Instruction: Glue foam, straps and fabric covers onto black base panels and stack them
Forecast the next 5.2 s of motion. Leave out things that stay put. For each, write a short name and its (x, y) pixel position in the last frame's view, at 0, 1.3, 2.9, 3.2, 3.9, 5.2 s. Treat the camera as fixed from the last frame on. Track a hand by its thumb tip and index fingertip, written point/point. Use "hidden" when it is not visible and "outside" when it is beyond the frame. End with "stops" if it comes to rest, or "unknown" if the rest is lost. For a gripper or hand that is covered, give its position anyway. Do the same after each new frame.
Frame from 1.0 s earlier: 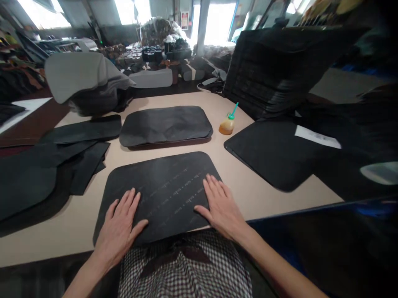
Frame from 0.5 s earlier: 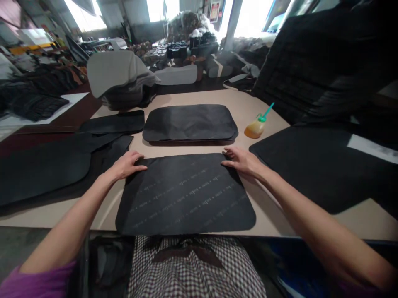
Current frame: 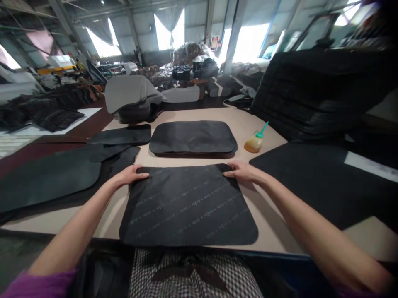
black fabric-covered panel with printed lettering: (188, 204) (194, 136) stops
plain black base panel: (49, 177) (49, 177) (37, 181) outside (187, 195) (178, 206)
left hand: (150, 176)/(147, 173) (127, 143)/(121, 139) (79, 167)/(76, 167) outside (76, 164)/(92, 164) (182, 226)/(188, 200)

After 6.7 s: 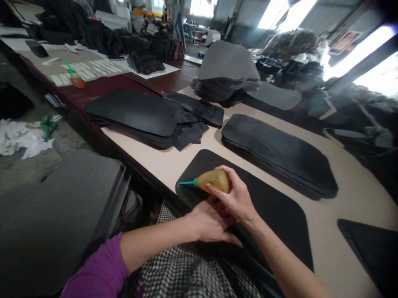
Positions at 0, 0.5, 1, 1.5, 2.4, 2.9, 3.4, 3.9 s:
glue squeeze bottle with green nozzle: (213, 180) (235, 157) (292, 175) outside outside outside (293, 237) (310, 222)
left hand: (243, 248)/(240, 217) (247, 247)/(247, 214) (246, 246)/(249, 217) (241, 241)/(252, 220) (240, 241)/(254, 222) (233, 204)/(234, 192) (209, 177)/(209, 179) (212, 169)/(210, 178)
right hand: (208, 184)/(216, 170) (225, 158)/(235, 153) (268, 170)/(279, 167) (370, 232)/(390, 237) outside (333, 281)/(321, 265) (237, 208)/(240, 199) (237, 195)/(240, 187)

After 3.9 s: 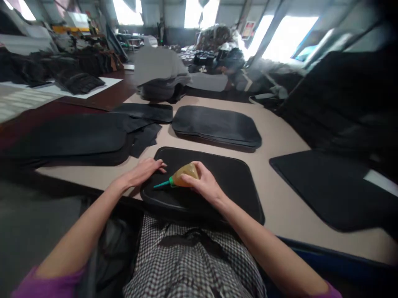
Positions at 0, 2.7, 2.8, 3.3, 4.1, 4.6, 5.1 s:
glue squeeze bottle with green nozzle: (185, 175) (269, 145) stops
grey foam sheet: hidden hidden (85, 206) (170, 188) (219, 177) (212, 178) (207, 181)
left hand: (160, 163)/(166, 172) outside (121, 250)/(133, 243) (142, 204)/(148, 176) (160, 163)/(154, 154) (164, 166)/(159, 158) (162, 169)/(158, 161)
right hand: (181, 176)/(187, 168) (163, 263)/(141, 221) (165, 265)/(130, 217) unknown

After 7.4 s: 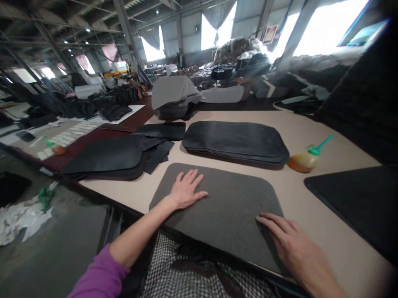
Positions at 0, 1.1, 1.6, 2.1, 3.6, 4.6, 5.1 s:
glue squeeze bottle with green nozzle: (303, 161) (303, 161) (303, 161) (317, 153) (171, 191) (187, 160) (219, 162)
left hand: (206, 194)/(203, 176) (196, 206)/(200, 188) (202, 210)/(206, 191) (203, 208)/(210, 192) (206, 226)/(200, 199) (205, 224)/(203, 200) (207, 226)/(206, 201)

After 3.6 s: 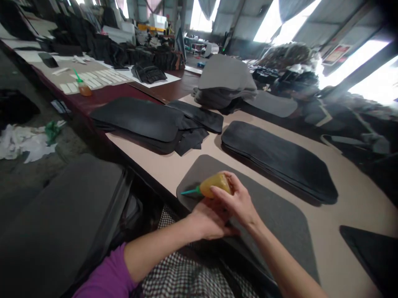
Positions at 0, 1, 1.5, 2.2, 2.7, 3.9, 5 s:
glue squeeze bottle with green nozzle: (215, 185) (232, 159) (270, 174) (302, 185) (244, 154) outside (289, 254)
left hand: (244, 234)/(236, 204) (246, 234)/(243, 207) (246, 235)/(244, 209) (250, 218)/(251, 198) (247, 214)/(249, 197) (239, 210)/(250, 198) (209, 196)/(213, 189)
right hand: (212, 188)/(218, 175) (230, 154)/(234, 153) (269, 168)/(273, 169) (297, 187)/(296, 177) (237, 154)/(246, 148) outside (289, 253)/(282, 237)

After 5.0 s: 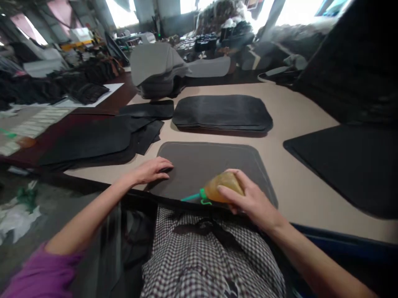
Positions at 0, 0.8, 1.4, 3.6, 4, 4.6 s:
glue squeeze bottle with green nozzle: (223, 187) (230, 189) (340, 213) hidden (289, 139) (181, 135)
left hand: (170, 176)/(175, 169) (167, 179)/(172, 173) (167, 179)/(171, 172) (190, 186)/(195, 177) (193, 186)/(194, 177) (202, 186)/(196, 170)
right hand: (219, 187)/(222, 177) (223, 187)/(231, 179) (336, 207)/(332, 204) unknown

